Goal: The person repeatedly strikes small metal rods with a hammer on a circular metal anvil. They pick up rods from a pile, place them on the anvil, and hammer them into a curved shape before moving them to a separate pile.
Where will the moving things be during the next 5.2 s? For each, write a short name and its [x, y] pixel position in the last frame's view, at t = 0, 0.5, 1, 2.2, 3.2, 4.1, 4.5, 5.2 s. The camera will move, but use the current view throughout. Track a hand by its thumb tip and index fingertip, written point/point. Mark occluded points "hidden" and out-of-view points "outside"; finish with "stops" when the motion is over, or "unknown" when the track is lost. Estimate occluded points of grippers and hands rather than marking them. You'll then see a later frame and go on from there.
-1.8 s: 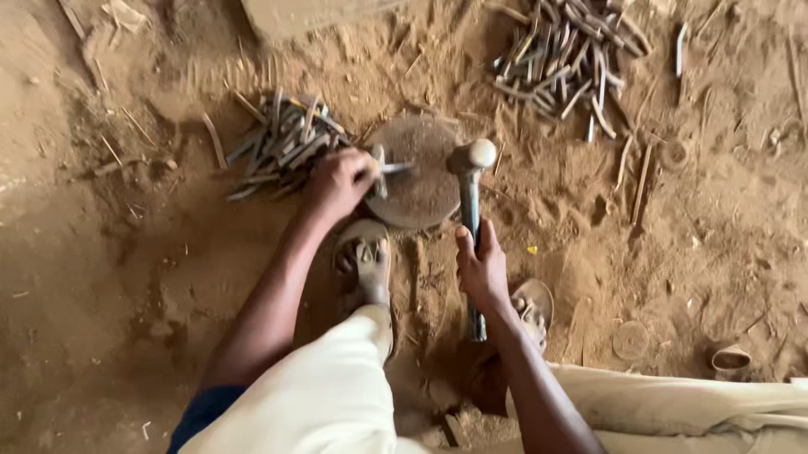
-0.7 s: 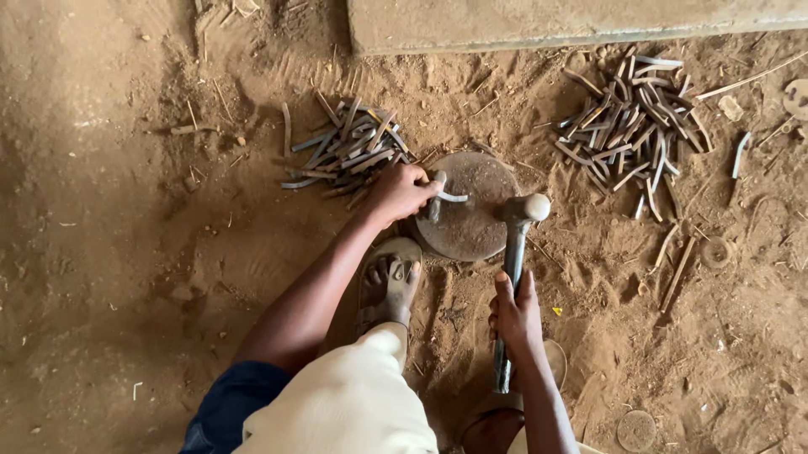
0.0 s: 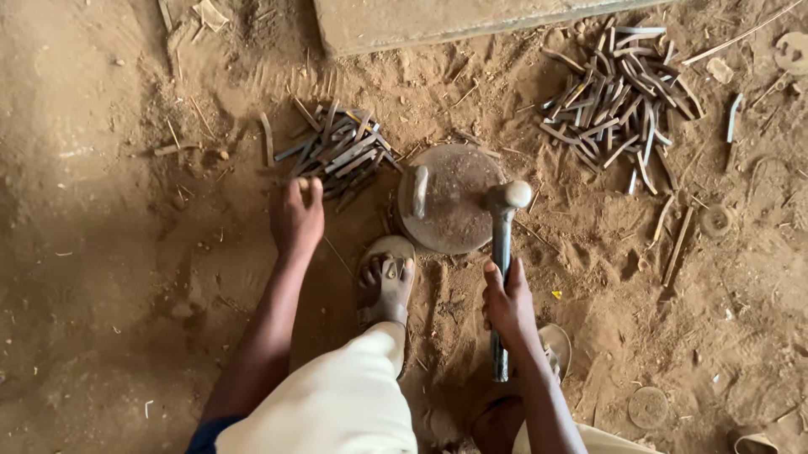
steel hammer: [501, 259] [469, 262] [503, 297] [520, 292] [555, 276] [493, 253] [502, 251] [596, 253]
small gray metal rod: hidden [513, 195] [495, 199] [402, 179] [423, 194] stops
left hand: [319, 179]/[304, 180] [434, 112]/[430, 100] [480, 185]/[476, 191] [386, 182]/[382, 175] [413, 197]/[407, 186] [409, 192]/[408, 194] [410, 186]/[407, 189] [409, 190]/[401, 191]
right hand: [488, 264]/[493, 268] [456, 266]/[455, 270] [492, 284]/[486, 295] [511, 280]/[507, 291] [538, 273]/[538, 279] [481, 269]/[482, 260] [500, 260]/[499, 242] [533, 269]/[536, 256]

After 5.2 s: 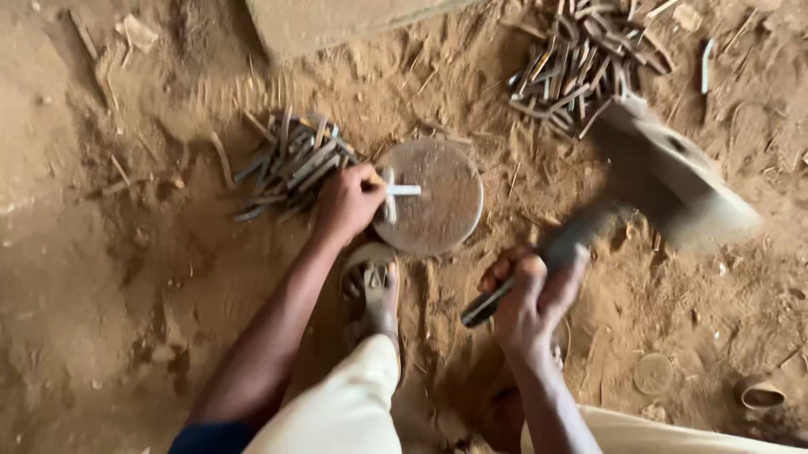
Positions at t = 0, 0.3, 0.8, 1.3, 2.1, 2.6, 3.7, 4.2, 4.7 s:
steel hammer: [581, 233] [478, 233] [465, 242] [463, 244] [581, 244] [587, 246] [442, 251] [444, 256] [456, 256]
left hand: [381, 188]/[374, 190] [385, 184]/[380, 187] [383, 183]/[376, 183] [382, 184]/[379, 184] [384, 188]/[374, 192] [384, 189]/[376, 196] [385, 184]/[379, 191] [391, 174]/[388, 181] [382, 185]/[378, 188]
right hand: [517, 259]/[519, 244] [487, 238]/[471, 239] [461, 259]/[465, 239] [463, 251]/[465, 243] [479, 262]/[469, 251] [477, 262]/[477, 240] [460, 255]/[461, 258] [448, 258]/[453, 260] [449, 252]/[454, 250]

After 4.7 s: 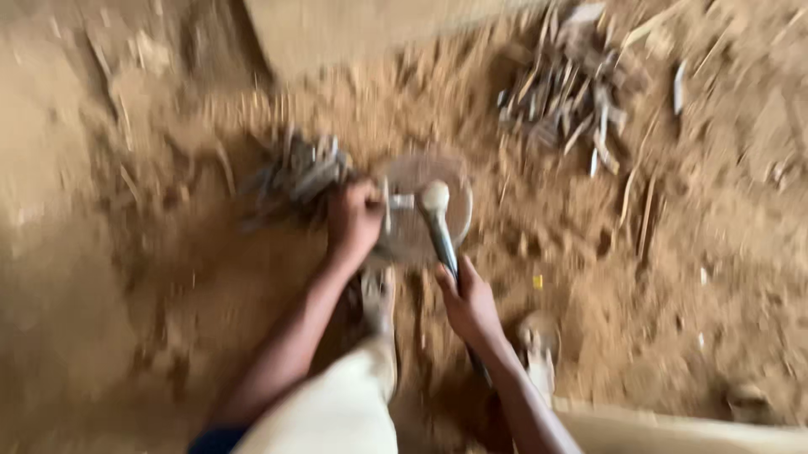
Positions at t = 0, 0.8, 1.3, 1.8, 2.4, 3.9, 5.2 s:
steel hammer: [448, 262] [462, 267] [462, 266] [458, 264] [523, 233] [521, 249] [521, 257]
small gray metal rod: [395, 201] [388, 201] [332, 183] [319, 233] stops
left hand: [379, 197]/[375, 199] [376, 188]/[369, 201] [315, 189]/[313, 200] [281, 225]/[282, 234] [332, 298]/[346, 284] [382, 215]/[375, 206] [386, 197]/[374, 205]
right hand: [442, 259]/[447, 257] [454, 267]/[458, 269] [452, 267]/[454, 272] [448, 268]/[452, 277] [509, 233]/[506, 238] [418, 213]/[418, 203] [510, 257]/[528, 257]

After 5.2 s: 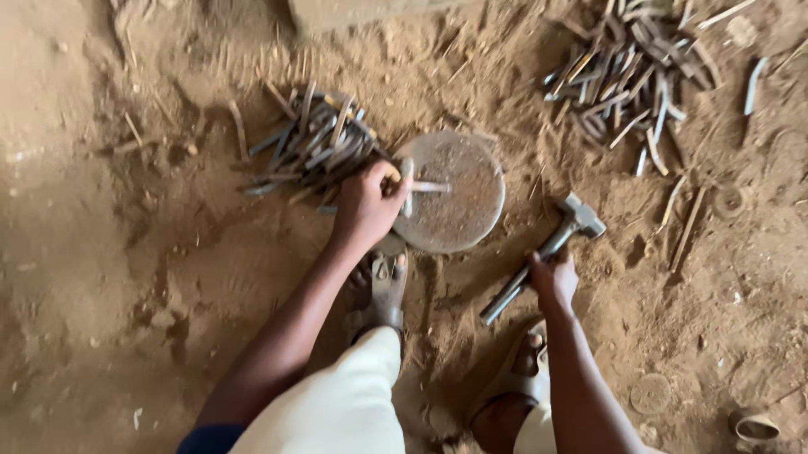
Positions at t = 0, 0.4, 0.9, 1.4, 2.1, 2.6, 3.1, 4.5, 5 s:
steel hammer: [544, 255] [566, 260] [456, 256] [500, 260] [496, 260] [508, 239] [559, 219] [510, 230] [516, 240]
left hand: [410, 177]/[396, 185] [410, 180]/[397, 196] [410, 179]/[399, 194] [410, 176]/[394, 199] [405, 171]/[398, 195] [411, 168]/[401, 193] [409, 170]/[399, 194] [407, 183]/[399, 194] [405, 183]/[394, 201]
right hand: [530, 252]/[549, 253] [561, 244]/[558, 243] [462, 253]/[469, 231] [507, 264]/[493, 248] [493, 249]/[486, 252] [498, 239]/[488, 232] [532, 239]/[526, 216] [501, 239]/[500, 215] [521, 238]/[491, 244]

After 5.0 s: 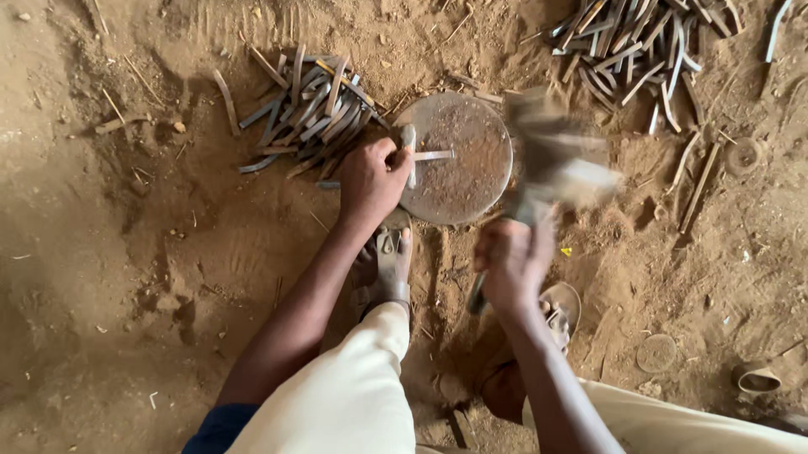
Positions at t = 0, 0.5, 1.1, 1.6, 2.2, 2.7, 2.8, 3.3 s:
steel hammer: [528, 204] [497, 226] [490, 226] [543, 227] [545, 217] stops
small rusty metal rod: [428, 155] [354, 127] [244, 104] stops
bent brown metal rod: hidden hidden hidden hidden hidden hidden [635, 57] [402, 184]
left hand: [406, 150]/[395, 170] [327, 128]/[330, 148] [326, 202]/[308, 188] [404, 270]/[398, 254] [389, 291]/[384, 264] [389, 299]/[386, 269] [386, 297]/[384, 272] [397, 212]/[404, 194]
right hand: [530, 203]/[498, 211] [491, 213]/[487, 218] [481, 220]/[486, 210] [526, 223]/[545, 212] [629, 69]/[629, 72] [622, 46]/[624, 50] [628, 49]/[630, 60] [413, 212]/[422, 208]

